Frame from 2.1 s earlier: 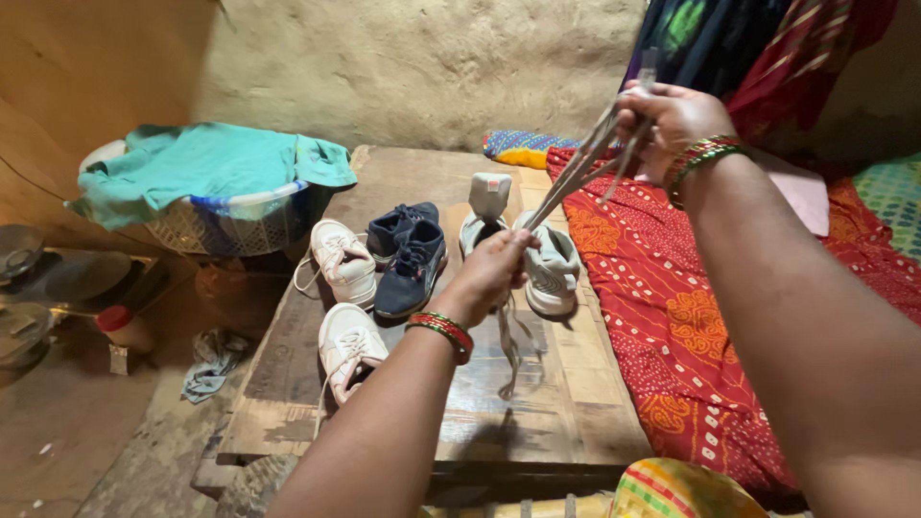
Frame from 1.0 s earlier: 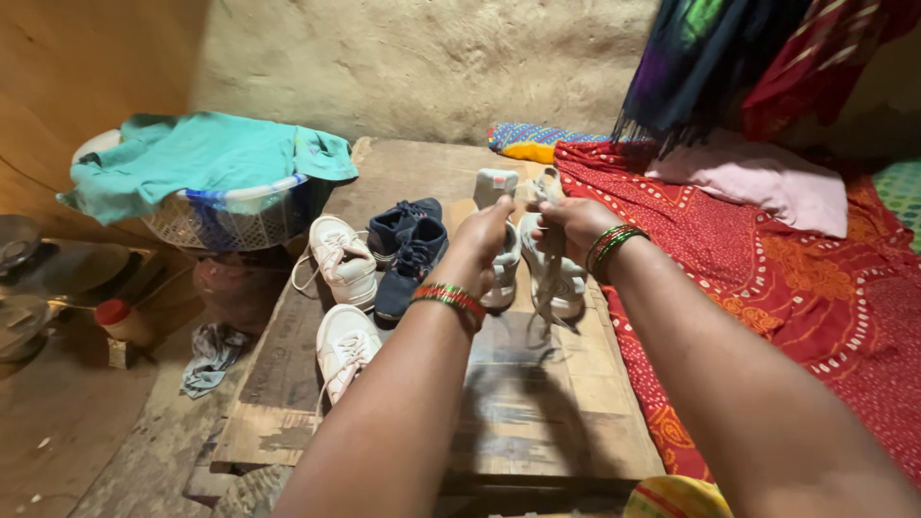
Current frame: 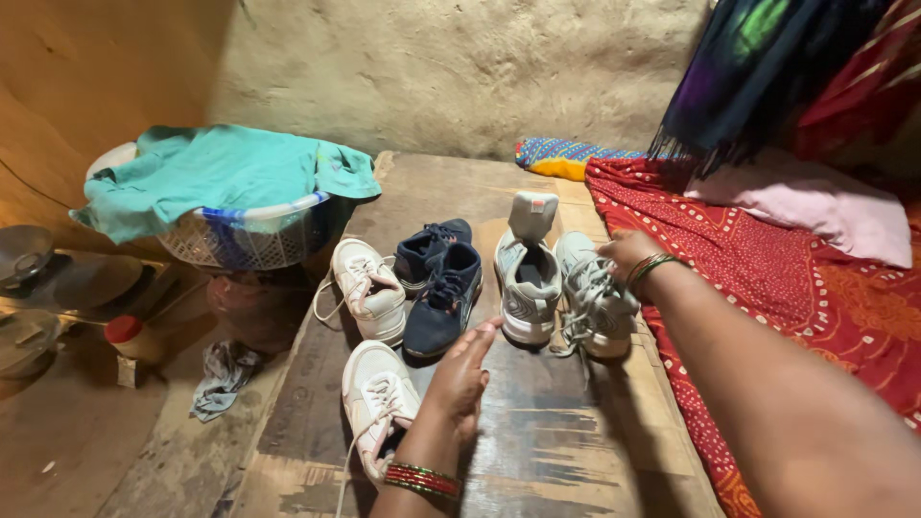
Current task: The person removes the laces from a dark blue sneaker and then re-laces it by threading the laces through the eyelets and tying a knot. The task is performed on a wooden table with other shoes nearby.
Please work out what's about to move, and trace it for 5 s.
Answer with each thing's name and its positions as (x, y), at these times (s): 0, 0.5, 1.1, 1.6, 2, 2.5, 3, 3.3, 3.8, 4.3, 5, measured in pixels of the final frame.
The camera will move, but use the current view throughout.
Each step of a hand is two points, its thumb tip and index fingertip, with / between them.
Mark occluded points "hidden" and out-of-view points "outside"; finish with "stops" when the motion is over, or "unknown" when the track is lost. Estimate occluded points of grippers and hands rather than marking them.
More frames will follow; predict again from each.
dark blue sneaker: (443, 299) (443, 299) (443, 296) (455, 314) (449, 291) (521, 383) (522, 403) (536, 421) (538, 428) (539, 418) (535, 440)
dark blue shoelace: (442, 291) (442, 291) (442, 291) (450, 311) (455, 277) (510, 355) (515, 385) (538, 394) (537, 389) (556, 373) (542, 386)
left hand: (486, 329)/(502, 321) (369, 339)/(379, 326) (399, 335)/(411, 322) (402, 337)/(416, 327) (433, 343)/(441, 334) (503, 369)/(509, 347) (489, 407)/(498, 380) (515, 413)/(529, 384) (536, 400)/(536, 385) (531, 397)/(534, 386) (543, 391)/(545, 368)
right hand: (617, 271)/(603, 251) (467, 305)/(462, 279) (469, 314)/(452, 283) (471, 300)/(457, 288) (474, 279)/(472, 253) (515, 367)/(514, 347) (561, 368)/(554, 362) (546, 377)/(547, 386) (536, 369)/(542, 380) (572, 331)/(581, 345) (555, 384)/(553, 374)

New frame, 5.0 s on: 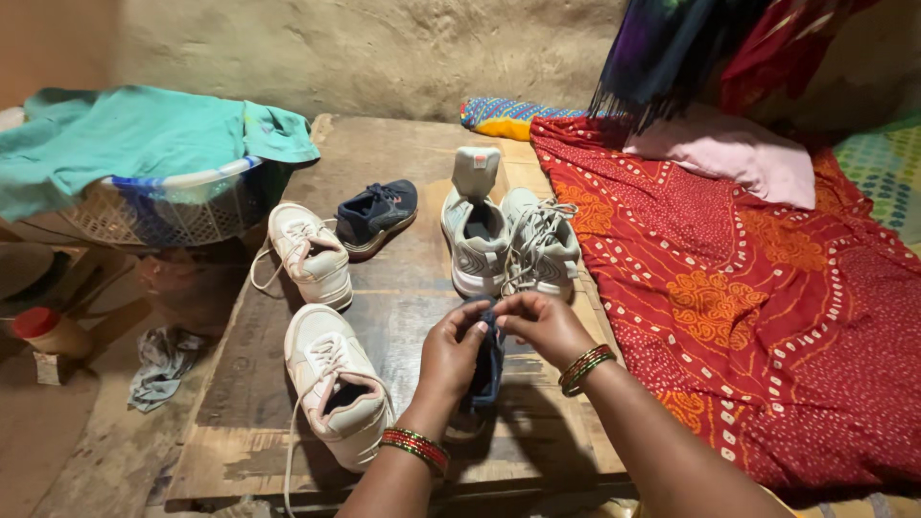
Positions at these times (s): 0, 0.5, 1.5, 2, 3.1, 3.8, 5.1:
left hand: (488, 324)/(490, 304) (480, 326)/(477, 308) (472, 329)/(472, 313) (483, 329)/(484, 316) (482, 323)/(477, 315) (479, 330)/(472, 326) (461, 315)/(469, 315)
right hand: (500, 318)/(498, 309) (499, 320)/(501, 316) (499, 323)/(497, 308) (504, 316)/(496, 309) (489, 334)/(498, 321) (498, 334)/(498, 318) (495, 314)/(489, 310)

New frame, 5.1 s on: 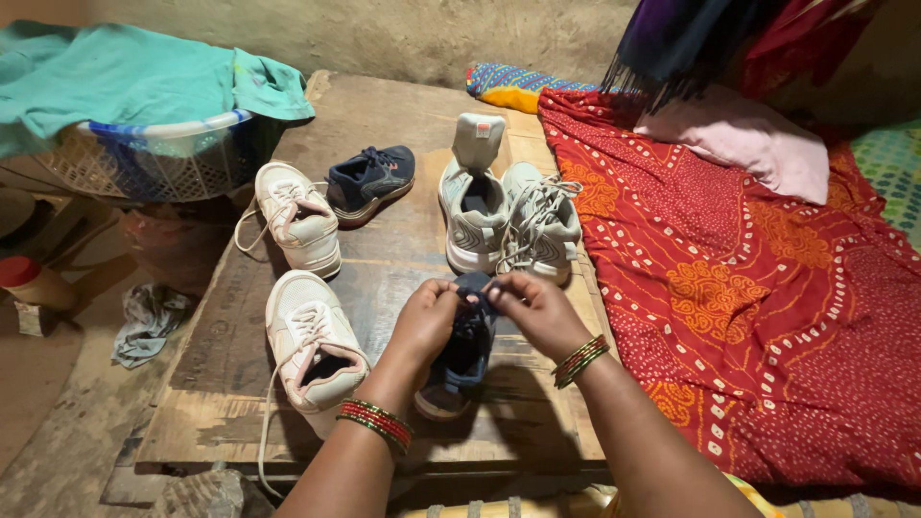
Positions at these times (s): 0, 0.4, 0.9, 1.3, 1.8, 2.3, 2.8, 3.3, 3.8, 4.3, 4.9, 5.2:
dark blue sneaker: (460, 350) (462, 352) (462, 349) (465, 347) (460, 346) (460, 346) (467, 353) (462, 348) (462, 348) (474, 324) (472, 271) (478, 276)
dark blue shoelace: (471, 305) (481, 297) (466, 309) (500, 304) (478, 320) (465, 320) (478, 318) (474, 317) (473, 322) (463, 321) (469, 288) (477, 292)
left hand: (455, 296)/(464, 297) (481, 319)/(478, 290) (439, 274)/(463, 293) (458, 285)/(472, 295) (466, 297)/(471, 266) (421, 291)/(419, 253) (473, 312)/(469, 294) (382, 242)/(369, 222) (459, 287)/(456, 281) (420, 315)/(456, 342) (416, 283)/(456, 272) (440, 285)/(465, 281)
right hand: (491, 297)/(485, 292) (514, 281)/(504, 277) (495, 315)/(488, 313) (627, 232)/(622, 237) (544, 274)/(542, 252) (484, 324)/(485, 316) (495, 304)/(489, 288) (635, 232)/(619, 239) (528, 289)/(527, 280) (479, 329)/(492, 300) (492, 300)/(495, 290) (499, 294)/(500, 291)

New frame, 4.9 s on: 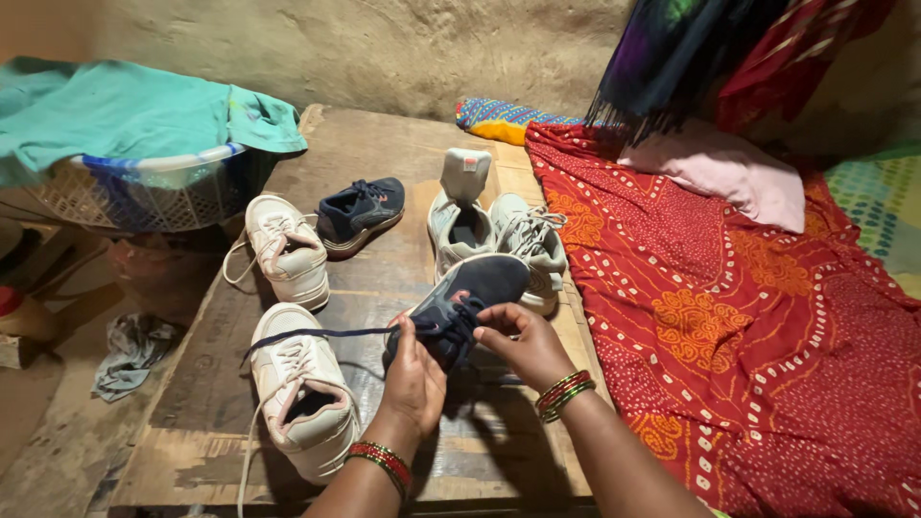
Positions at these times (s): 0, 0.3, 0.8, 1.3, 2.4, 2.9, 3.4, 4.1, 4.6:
dark blue sneaker: (458, 307) (464, 311) (463, 307) (466, 314) (460, 313) (453, 310) (464, 321) stops
dark blue shoelace: (453, 325) (462, 328) (460, 322) (452, 329) (450, 326) (449, 322) (452, 337) (457, 351) (460, 342)
left hand: (402, 317)/(443, 306) (426, 320)/(452, 315) (415, 314)/(447, 308) (423, 321)/(454, 321) (415, 320)/(446, 317) (401, 316)/(435, 313) (427, 327)/(460, 328) (426, 324)/(456, 330) (425, 322)/(458, 320)
right hand: (480, 334)/(482, 324) (487, 327)/(488, 324) (481, 339)/(487, 335) (462, 349)/(465, 342) (455, 352)/(459, 337) (459, 373)/(464, 363) (456, 358)/(468, 358) (453, 353)/(476, 349) (457, 370)/(464, 364)

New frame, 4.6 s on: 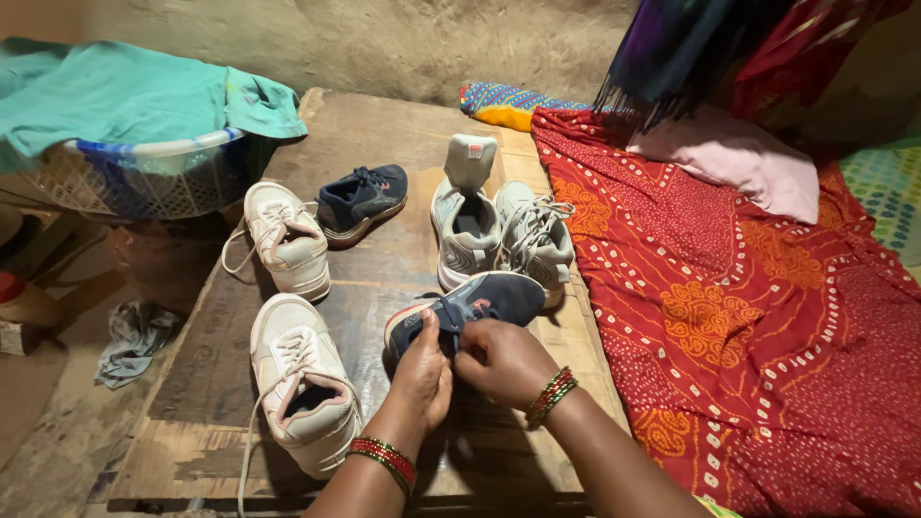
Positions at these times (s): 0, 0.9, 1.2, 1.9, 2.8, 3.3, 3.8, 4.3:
dark blue sneaker: (462, 314) (469, 316) (470, 321) (466, 341) stops
dark blue shoelace: (463, 334) (469, 328) (464, 358) (464, 383) (461, 387) (458, 386) (452, 382) (463, 372)
left hand: (427, 311)/(460, 310) (428, 316)/(459, 319) (427, 312)/(459, 313) (440, 325)/(465, 338) (450, 324)/(474, 339) (442, 328)/(470, 343) (444, 327)/(470, 342) (456, 325)/(475, 341)
right hand: (459, 362)/(466, 355) (453, 353)/(468, 356) (466, 397)/(480, 395) (486, 335)/(488, 329) (470, 342)/(479, 338) (466, 348)/(474, 344) (462, 342)/(481, 345) (468, 329)/(479, 336)

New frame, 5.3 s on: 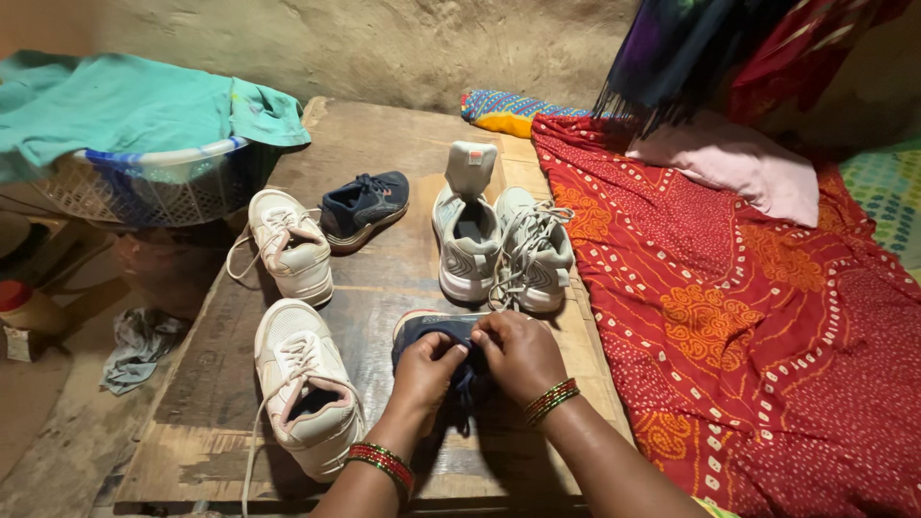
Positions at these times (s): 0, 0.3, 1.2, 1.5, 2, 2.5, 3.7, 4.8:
left hand: (465, 349)/(466, 349) (464, 349)/(468, 347) (451, 346)/(460, 359) (450, 349)/(450, 377) (444, 345)/(451, 365) (451, 332)/(473, 335) (452, 331)/(463, 349) (436, 322)/(457, 330)
right hand: (474, 333)/(482, 331) (471, 334)/(484, 333) (495, 345)/(498, 339) (482, 357)/(494, 349) (472, 346)/(483, 333) (495, 349)/(497, 347) (484, 366)/(492, 364) (509, 349)/(517, 353)

